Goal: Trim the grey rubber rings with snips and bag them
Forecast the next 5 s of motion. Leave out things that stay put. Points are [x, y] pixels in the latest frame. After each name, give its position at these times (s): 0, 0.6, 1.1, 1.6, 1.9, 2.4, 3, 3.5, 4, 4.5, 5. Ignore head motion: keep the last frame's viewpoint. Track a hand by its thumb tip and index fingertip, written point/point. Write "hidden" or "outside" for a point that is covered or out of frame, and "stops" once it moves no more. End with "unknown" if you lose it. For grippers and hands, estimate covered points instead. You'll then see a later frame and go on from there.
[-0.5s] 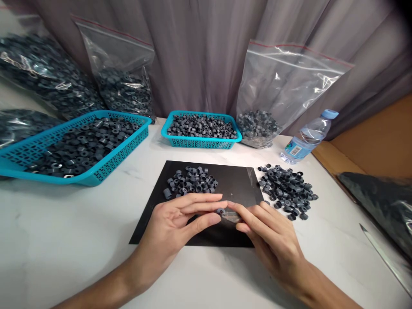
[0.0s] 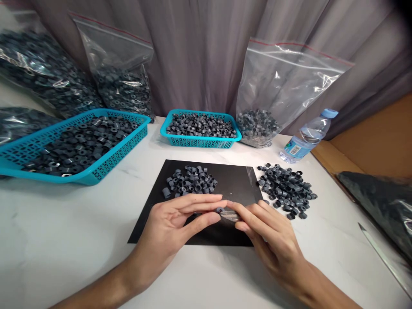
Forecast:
pink-handled thread snips: [232, 215] [232, 215] [232, 216] [235, 213] [245, 202] [242, 193] [244, 197] [244, 199] [242, 212] [243, 218] [242, 218]
grey rubber ring: [220, 210] [220, 210] [220, 210] [221, 213] [219, 210] [215, 203] [214, 204] [215, 206] [217, 209] [217, 214] [217, 217]
left hand: [220, 215]/[222, 199] [220, 215]/[223, 201] [221, 214]/[220, 200] [222, 217]/[222, 202] [220, 213]/[221, 200] [215, 200]/[219, 194] [219, 211]/[219, 200] [220, 212]/[220, 202] [215, 215]/[224, 203] [214, 218]/[225, 209] [215, 221]/[226, 212]
right hand: [242, 223]/[230, 203] [241, 223]/[229, 204] [242, 222]/[229, 203] [244, 220]/[232, 202] [249, 209]/[238, 191] [243, 198]/[237, 191] [243, 201]/[241, 194] [243, 202]/[238, 199] [249, 217]/[235, 200] [253, 220]/[241, 205] [254, 220]/[244, 204]

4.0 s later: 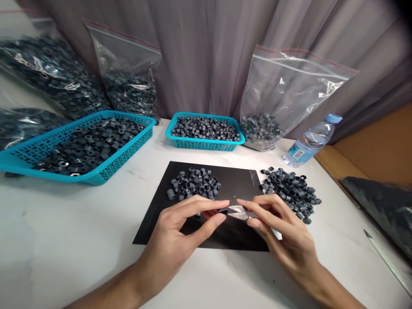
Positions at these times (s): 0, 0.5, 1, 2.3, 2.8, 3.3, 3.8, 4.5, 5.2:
pink-handled thread snips: [247, 215] [249, 221] [248, 220] [260, 205] [257, 210] [255, 212] [254, 216] [252, 217] [245, 214]
grey rubber ring: [223, 211] [222, 216] [223, 219] [227, 210] [226, 208] [227, 210] [232, 220] [231, 218] [227, 216]
left hand: [221, 218]/[230, 205] [220, 221]/[231, 212] [220, 223]/[232, 214] [222, 207]/[226, 202] [226, 211]/[227, 205] [228, 212]/[229, 208] [235, 224]/[232, 216] [233, 220]/[230, 217] [231, 219]/[223, 216]
right hand: [254, 220]/[241, 202] [258, 224]/[247, 208] [260, 223]/[250, 207] [252, 208]/[248, 203] [246, 213]/[243, 209] [245, 214]/[241, 213] [236, 221]/[235, 219] [238, 217]/[233, 217] [244, 220]/[234, 207]

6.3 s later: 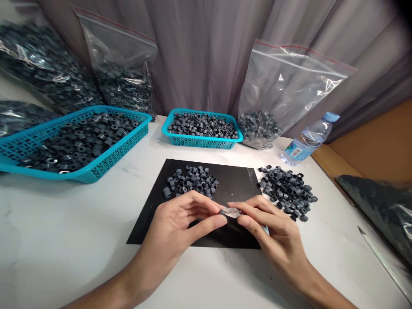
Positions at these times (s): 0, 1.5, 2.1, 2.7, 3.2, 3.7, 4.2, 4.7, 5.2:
pink-handled thread snips: [237, 213] [244, 201] [240, 210] [239, 210] [243, 205] [239, 196] [236, 197] [248, 206] [248, 206]
left hand: [226, 219]/[220, 214] [226, 216]/[214, 210] [228, 215]/[220, 208] [228, 218]/[221, 210] [229, 218]/[222, 210] [220, 204]/[220, 203] [218, 200]/[218, 202] [217, 207]/[209, 210] [200, 211]/[206, 207]
right hand: [241, 219]/[229, 204] [248, 207]/[235, 194] [243, 214]/[229, 202] [243, 213]/[228, 201] [246, 208]/[234, 200] [243, 199]/[233, 195] [240, 202]/[237, 191] [222, 217]/[212, 209] [291, 59]/[289, 63]

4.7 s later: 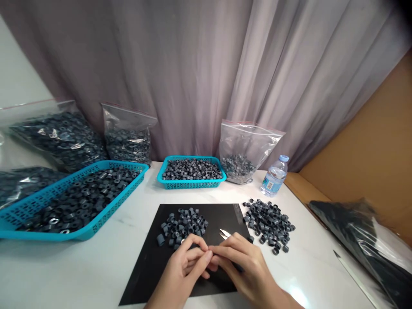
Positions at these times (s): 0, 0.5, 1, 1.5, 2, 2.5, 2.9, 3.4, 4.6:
left hand: [212, 250]/[207, 254] [199, 256]/[204, 251] [192, 246]/[197, 234] [199, 247]/[198, 229] [209, 257]/[208, 234] [202, 246]/[205, 245] [203, 249]/[207, 246] [206, 249]/[208, 246] [230, 306]/[230, 279]
right hand: [217, 259]/[208, 252] [251, 129]/[251, 130] [214, 209]/[209, 193] [209, 228]/[204, 225] [211, 247]/[206, 243] [215, 243]/[208, 239] [241, 221]/[240, 221] [238, 222]/[239, 225] [247, 228]/[250, 233]

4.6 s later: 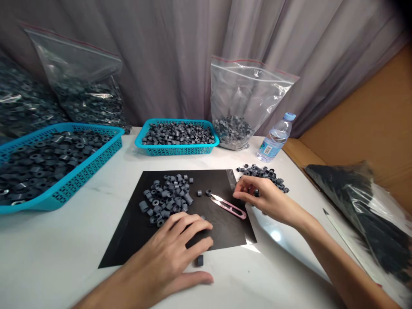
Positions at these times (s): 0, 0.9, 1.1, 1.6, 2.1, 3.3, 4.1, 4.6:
left hand: [211, 266]/[212, 242] [195, 229]/[201, 221] [199, 231]/[200, 214] [193, 233]/[202, 221] [194, 231]/[210, 220] [203, 227]/[199, 218] [200, 221]/[203, 222] [201, 224]/[207, 229]
right hand: [233, 194]/[237, 199] [213, 211]/[215, 212] [206, 222]/[203, 218] [205, 228]/[203, 211] [205, 229]/[204, 213] [207, 219]/[203, 223] [206, 222]/[204, 223] [208, 220]/[208, 223]

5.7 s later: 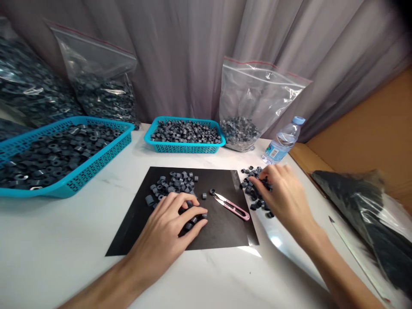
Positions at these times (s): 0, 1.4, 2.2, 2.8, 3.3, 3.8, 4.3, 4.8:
grey rubber ring: hidden [208, 210] [210, 208] [210, 212] [186, 210] [191, 218] [191, 222] [185, 226]
grey rubber ring: hidden hidden [201, 210] [198, 207] [181, 212] [184, 221] [184, 219] [180, 224]
grey rubber ring: [204, 196] [204, 196] [204, 196] [204, 196] [204, 196] [206, 200] [204, 213] [201, 215]
left hand: [202, 219]/[207, 215] [199, 213]/[201, 208] [203, 211]/[206, 200] [197, 203]/[206, 198] [183, 199]/[195, 204] [184, 197]/[203, 205] [205, 223]/[207, 209] [206, 221]/[207, 218]
right hand: [248, 180]/[257, 181] [210, 216]/[208, 207] [213, 211]/[209, 209] [210, 217]/[209, 210] [216, 204]/[206, 191] [212, 202]/[207, 203] [207, 212]/[206, 213] [206, 213]/[211, 214]

